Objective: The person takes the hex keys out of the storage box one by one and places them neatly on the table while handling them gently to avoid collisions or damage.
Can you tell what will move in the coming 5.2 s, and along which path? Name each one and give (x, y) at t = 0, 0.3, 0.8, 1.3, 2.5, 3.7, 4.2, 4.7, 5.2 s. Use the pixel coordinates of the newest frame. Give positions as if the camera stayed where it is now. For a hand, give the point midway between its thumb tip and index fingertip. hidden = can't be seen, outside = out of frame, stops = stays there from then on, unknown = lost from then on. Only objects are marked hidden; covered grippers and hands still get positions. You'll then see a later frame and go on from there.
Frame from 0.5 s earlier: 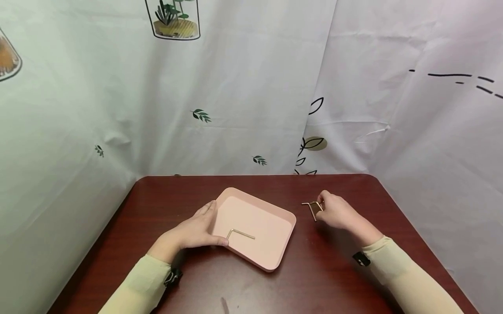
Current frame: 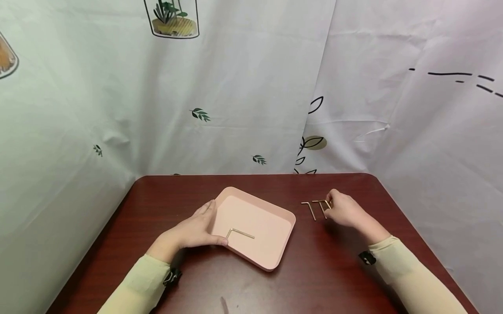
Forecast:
L-shaped metal hex key: (327, 203) (333, 203) (342, 203) (350, 202) stops
right hand: (328, 210) (334, 208) (343, 209) (352, 208) stops

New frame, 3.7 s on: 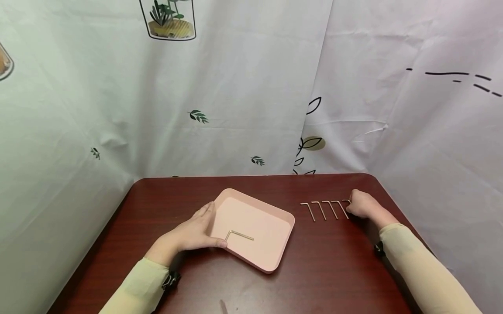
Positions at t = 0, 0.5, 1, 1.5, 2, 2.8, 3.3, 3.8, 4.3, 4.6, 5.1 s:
right hand: (354, 209) (354, 210) (353, 211) (352, 210) (349, 206) (333, 194) (319, 195) (309, 197) (297, 201) (289, 205) (278, 210)

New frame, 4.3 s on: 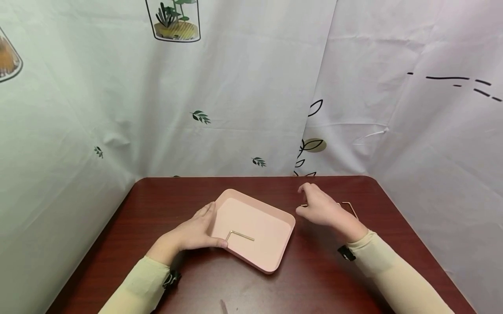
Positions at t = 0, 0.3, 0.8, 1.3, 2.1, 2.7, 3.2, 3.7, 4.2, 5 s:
right hand: (298, 202) (290, 206) (279, 211) (268, 216) (261, 222) (253, 227) (246, 232) (244, 236) (240, 237) (236, 240)

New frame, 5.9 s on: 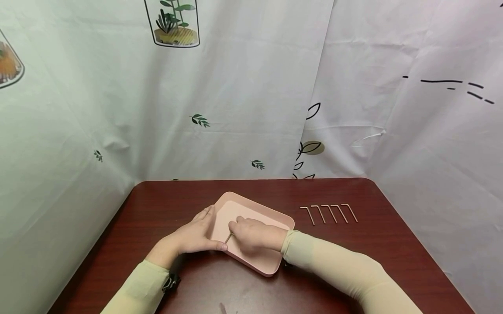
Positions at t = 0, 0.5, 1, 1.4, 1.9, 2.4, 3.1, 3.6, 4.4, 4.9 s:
L-shaped metal hex key: (233, 235) (233, 234) (234, 233) (238, 232) (242, 229) (248, 225) (255, 223) (261, 221) (272, 218) (278, 215)
right hand: (232, 241) (233, 241) (235, 241) (240, 239) (243, 235) (250, 232) (255, 230) (260, 228) (270, 223) (275, 221)

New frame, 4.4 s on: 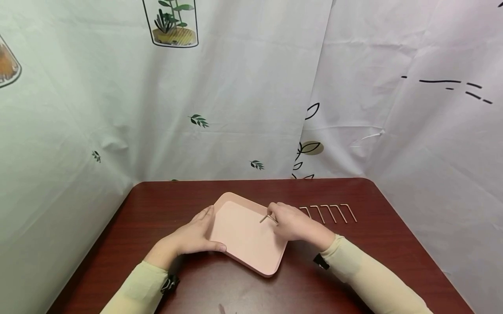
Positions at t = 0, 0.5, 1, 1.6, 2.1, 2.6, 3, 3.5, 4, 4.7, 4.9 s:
L-shaped metal hex key: (271, 218) (277, 215) (283, 214) (293, 212) (303, 210) (312, 209) (320, 209) (329, 209) (336, 209) (347, 208) (351, 209)
right hand: (269, 223) (274, 221) (280, 220) (293, 217) (303, 216) (312, 215) (320, 215) (328, 215) (337, 215) (348, 214) (351, 213)

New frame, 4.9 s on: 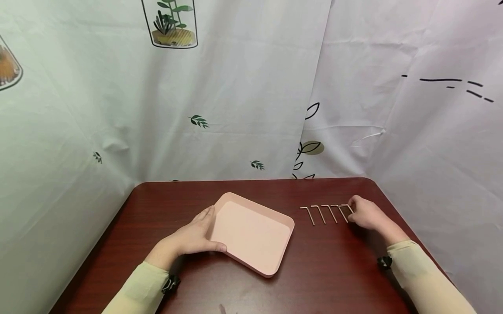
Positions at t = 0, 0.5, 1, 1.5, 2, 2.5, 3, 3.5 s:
L-shaped metal hex key: (351, 208) (359, 207) stops
right hand: (351, 213) (360, 213) (364, 212) stops

